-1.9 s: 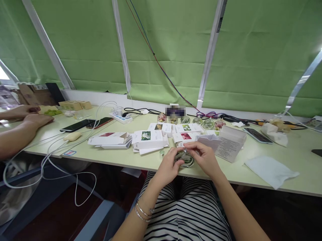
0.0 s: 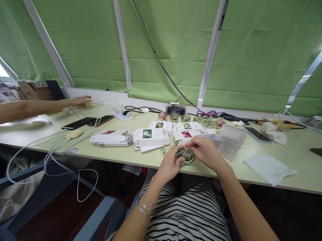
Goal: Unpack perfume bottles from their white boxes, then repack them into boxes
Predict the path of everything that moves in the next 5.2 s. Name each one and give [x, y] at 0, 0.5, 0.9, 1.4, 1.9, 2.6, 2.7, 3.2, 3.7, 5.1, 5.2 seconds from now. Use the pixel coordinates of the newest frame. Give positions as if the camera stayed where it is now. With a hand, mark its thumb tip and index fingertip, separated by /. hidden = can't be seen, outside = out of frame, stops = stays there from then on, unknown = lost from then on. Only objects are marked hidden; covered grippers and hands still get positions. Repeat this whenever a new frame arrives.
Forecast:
round glass perfume bottle: [186, 156] [186, 156] [186, 156] [184, 156] [184, 156] [183, 153] [183, 152] [179, 149] [174, 150] stops
clear perfume cap: [163, 151] [163, 151] [163, 151] [174, 147] [186, 143] [183, 143] [183, 142] [178, 138] stops
white cardboard box insert: [211, 139] [211, 139] [211, 139] [211, 139] [211, 139] [218, 151] [216, 150] [209, 159] [206, 156] [203, 154] [201, 155]
left hand: [182, 158]/[186, 147] [183, 157]/[186, 147] [183, 157]/[186, 146] [167, 154]/[168, 147] [191, 146]/[190, 141] [187, 153]/[184, 139] [186, 153]/[184, 138] [184, 152]/[181, 137] [195, 160]/[188, 146] [212, 177]/[190, 142] [210, 176]/[188, 142]
right hand: [190, 146]/[187, 149] [190, 147]/[187, 148] [189, 149]/[187, 144] [187, 159]/[185, 150] [187, 158]/[185, 149] [197, 153]/[228, 146] [196, 151]/[226, 144] [210, 159]/[210, 149] [213, 157]/[209, 149] [215, 139]/[257, 138] [212, 136]/[250, 135]

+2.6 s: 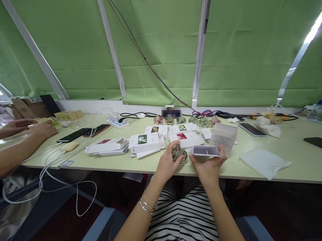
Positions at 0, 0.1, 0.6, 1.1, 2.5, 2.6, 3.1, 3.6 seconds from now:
round glass perfume bottle: [179, 156] [179, 155] [174, 153] [169, 154] stops
clear perfume cap: [178, 146] [178, 145] [172, 142] stops
white cardboard box insert: [205, 153] [203, 151] [197, 161] [192, 159] [191, 157] [189, 158] [185, 157] [186, 159]
white box with white flower picture: [223, 139] [223, 139] [223, 139] [223, 139] [223, 139] [224, 135] [245, 160] [224, 157]
left hand: [182, 156]/[178, 142] [182, 156]/[178, 142] [178, 155]/[173, 141] [189, 163]/[182, 149] [207, 178]/[184, 144] [205, 177]/[182, 144] [201, 177]/[183, 144] [202, 179]/[184, 145]
right hand: [192, 155]/[221, 145] [191, 153]/[218, 143] [205, 160]/[204, 150] [206, 158]/[203, 150] [208, 139]/[248, 134] [206, 137]/[241, 132] [265, 159]/[239, 137] [229, 155]/[239, 138]

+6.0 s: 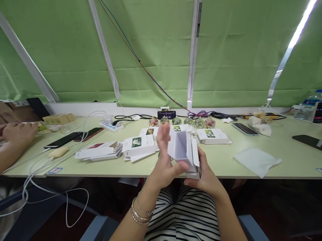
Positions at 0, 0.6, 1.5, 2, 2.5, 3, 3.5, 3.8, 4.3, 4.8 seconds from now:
round glass perfume bottle: [164, 156] [164, 156] [197, 140] [167, 143] [169, 149] [167, 150] hidden hidden hidden hidden
clear perfume cap: [167, 145] [167, 145] [216, 136] [178, 142] hidden hidden hidden hidden hidden hidden
white box with white flower picture: [191, 159] [196, 161] [165, 158] [172, 159] [174, 161] [172, 161] [173, 158] stops
left hand: [192, 164]/[171, 125] [200, 174]/[193, 151] [161, 161]/[157, 158] [168, 160]/[163, 155] [168, 160]/[162, 154] [169, 160]/[163, 154] [168, 162]/[164, 152] [169, 161]/[163, 149] [173, 157]/[168, 153] [170, 159]/[161, 154]
right hand: [184, 181]/[195, 144] [202, 166]/[199, 152] [197, 143]/[204, 132] [174, 147]/[170, 128] [174, 155]/[170, 134] [173, 154]/[166, 144] [174, 144]/[175, 144] [179, 145]/[189, 141] [185, 146]/[182, 148] [183, 138]/[180, 140]

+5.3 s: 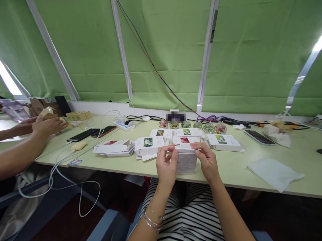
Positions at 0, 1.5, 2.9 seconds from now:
left hand: [176, 150]/[174, 149] [177, 164]/[173, 146] unknown
right hand: [197, 150]/[192, 149] [205, 167]/[198, 157] [200, 167]/[196, 168]

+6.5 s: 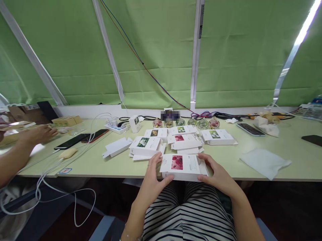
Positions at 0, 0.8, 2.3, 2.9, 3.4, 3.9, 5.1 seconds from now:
white box with pink flower picture: [183, 165] [183, 167] [182, 169] [179, 169] [201, 161] [220, 145] [219, 146]
white cardboard box insert: [118, 147] [118, 147] [118, 147] [118, 147] [118, 147] [118, 147] [144, 150]
left hand: [171, 174]/[162, 154] [171, 180]/[174, 170] [171, 180]/[174, 171] [170, 180]/[171, 171] [202, 186]/[203, 167] [118, 148]/[113, 141] [126, 159]/[119, 152]
right hand: [198, 175]/[198, 155] [200, 177]/[198, 155] [204, 174]/[199, 164] [200, 180]/[192, 166] [203, 169]/[206, 160] [215, 154]/[224, 152] [208, 173]/[215, 157]

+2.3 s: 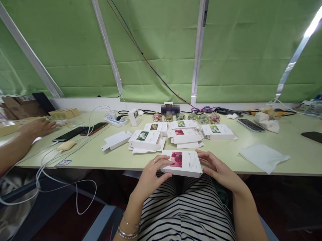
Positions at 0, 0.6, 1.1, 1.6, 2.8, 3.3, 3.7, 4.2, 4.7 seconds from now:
white box with pink flower picture: [181, 162] [178, 163] [201, 155] [220, 140] stops
white cardboard box insert: [117, 140] [117, 140] [117, 140] [116, 140] [143, 143] [179, 163] [181, 161] [182, 161] [183, 158]
left hand: [170, 173]/[173, 164] [168, 172]/[170, 165] [201, 179]/[203, 160] [116, 141]/[111, 134] [125, 152]/[117, 145] [168, 161]/[162, 148] [173, 157]/[169, 147] [174, 157]/[171, 148] [171, 159]/[169, 147]
right hand: [203, 167]/[198, 158] [198, 173]/[191, 160] [202, 163]/[205, 154] [214, 149]/[223, 146] [207, 167]/[215, 151] [189, 167]/[191, 152] [185, 168]/[188, 147] [186, 169]/[188, 149] [191, 167]/[189, 152]

